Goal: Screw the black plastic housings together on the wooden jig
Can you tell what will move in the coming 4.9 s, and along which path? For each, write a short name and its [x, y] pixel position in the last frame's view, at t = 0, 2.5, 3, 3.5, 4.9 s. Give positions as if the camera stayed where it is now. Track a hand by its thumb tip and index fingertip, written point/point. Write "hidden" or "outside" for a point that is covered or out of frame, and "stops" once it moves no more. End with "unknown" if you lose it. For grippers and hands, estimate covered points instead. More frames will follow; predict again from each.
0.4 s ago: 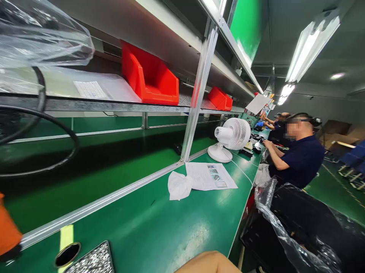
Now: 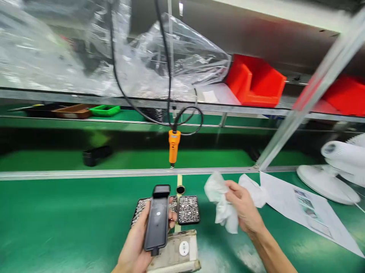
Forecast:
black plastic housing: [157, 220] [186, 155] stops
black plastic housing: [97, 155] [97, 155] [101, 151] hidden [135, 198]
white wiping cloth: [221, 201] hidden [217, 194] stops
left hand: [155, 203]/[168, 200] [156, 152]/[152, 151] [104, 150]/[81, 149] unknown

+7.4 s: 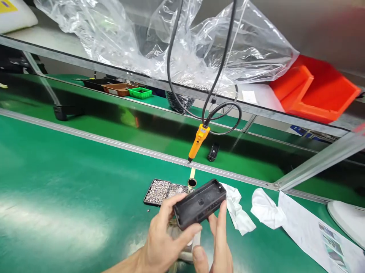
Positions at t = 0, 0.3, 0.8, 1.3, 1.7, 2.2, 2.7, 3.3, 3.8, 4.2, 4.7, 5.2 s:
black plastic housing: [200, 205] [220, 212] [208, 220] [200, 219] [198, 223] [196, 223] [196, 222] [197, 222] [193, 234] [189, 243] [189, 245] [190, 242]
left hand: [194, 223]/[185, 193] [207, 257]/[211, 215] [196, 194]/[202, 194] [186, 203]/[189, 193] [183, 204]/[187, 195] [192, 215]/[188, 203] [188, 210]/[189, 205] [187, 210]/[190, 200] [174, 237]/[186, 212] [170, 249]/[182, 219] [173, 250]/[183, 218] [171, 223]/[177, 204]
right hand: [193, 244]/[223, 208] [234, 217]/[219, 200] [234, 201]/[205, 203] [214, 221]/[212, 197] [212, 218]/[211, 201] [209, 219]/[209, 201] [209, 216]/[208, 200] [211, 217]/[211, 199] [207, 247]/[208, 213] [204, 258]/[202, 221] [205, 255]/[204, 218] [219, 253]/[212, 216]

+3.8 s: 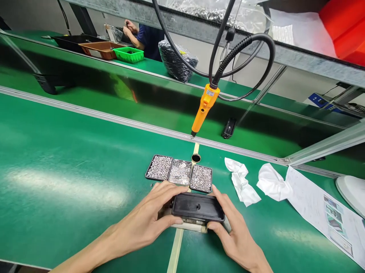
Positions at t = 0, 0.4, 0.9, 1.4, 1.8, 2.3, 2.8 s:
black plastic housing: [198, 208] [193, 213] [194, 215] [194, 214] stops
left hand: [178, 213]/[189, 190] [174, 223]/[185, 196] [177, 223]/[186, 195] [173, 200]/[180, 181] [177, 169]/[179, 167] [177, 169]/[177, 169] [177, 164]/[173, 172]
right hand: [212, 220]/[214, 190] [209, 229]/[207, 197] [210, 228]/[209, 196] [225, 227]/[218, 193] [225, 197]/[216, 187] [223, 196]/[215, 186] [220, 195]/[215, 185]

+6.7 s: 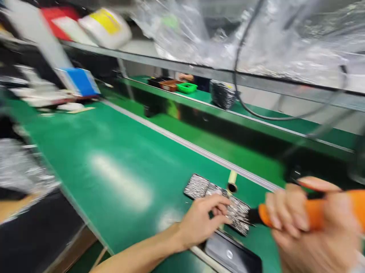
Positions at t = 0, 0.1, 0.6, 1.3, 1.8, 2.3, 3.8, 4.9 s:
black plastic housing: [233, 255] [233, 255] [233, 255] [233, 255] [233, 255] [236, 257] [237, 262] [236, 264]
orange electric screwdriver: [319, 212] [347, 216] [337, 218] [327, 220] [315, 208] [283, 175] [273, 173] [318, 186]
left hand: [235, 223]/[236, 209] [231, 221]/[235, 206] [227, 221]/[235, 208] [225, 219]/[235, 210] [225, 221]/[233, 202] [227, 265]/[244, 236] outside/[241, 248] outside/[241, 251]
right hand: [337, 198]/[309, 190] [323, 194]/[301, 188] [288, 193]/[275, 189] [277, 193]/[266, 189] [270, 185]/[261, 183] [256, 161]/[255, 164] [248, 161]/[248, 165] [283, 169]/[279, 172]

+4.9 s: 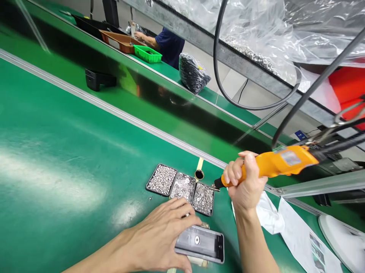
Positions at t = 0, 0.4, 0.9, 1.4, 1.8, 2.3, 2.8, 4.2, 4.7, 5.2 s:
black plastic housing: [199, 243] [198, 243] [199, 244] [197, 243] [199, 242] [193, 193] [180, 185] hidden hidden [175, 189]
white wiping cloth: [236, 201] [236, 201] [236, 201] [236, 201] [236, 201] [237, 199] [193, 192] hidden hidden [234, 206]
orange electric screwdriver: [268, 165] [300, 236] [277, 241] [273, 258] [298, 179] [225, 131] stops
small metal washer: [197, 240] [197, 240] [197, 240] [197, 240] [197, 240] hidden hidden hidden hidden [175, 183]
left hand: outside/[204, 229] outside/[202, 229] outside/[201, 228] [197, 267]/[197, 230] outside/[201, 231] [196, 184]/[199, 190] [177, 171]/[189, 176] unknown
right hand: [248, 154]/[243, 156] [269, 220]/[255, 217] [247, 224]/[235, 220] [226, 232]/[226, 252] [271, 177]/[266, 170] [242, 206]/[240, 200] [189, 207]/[184, 195] unknown

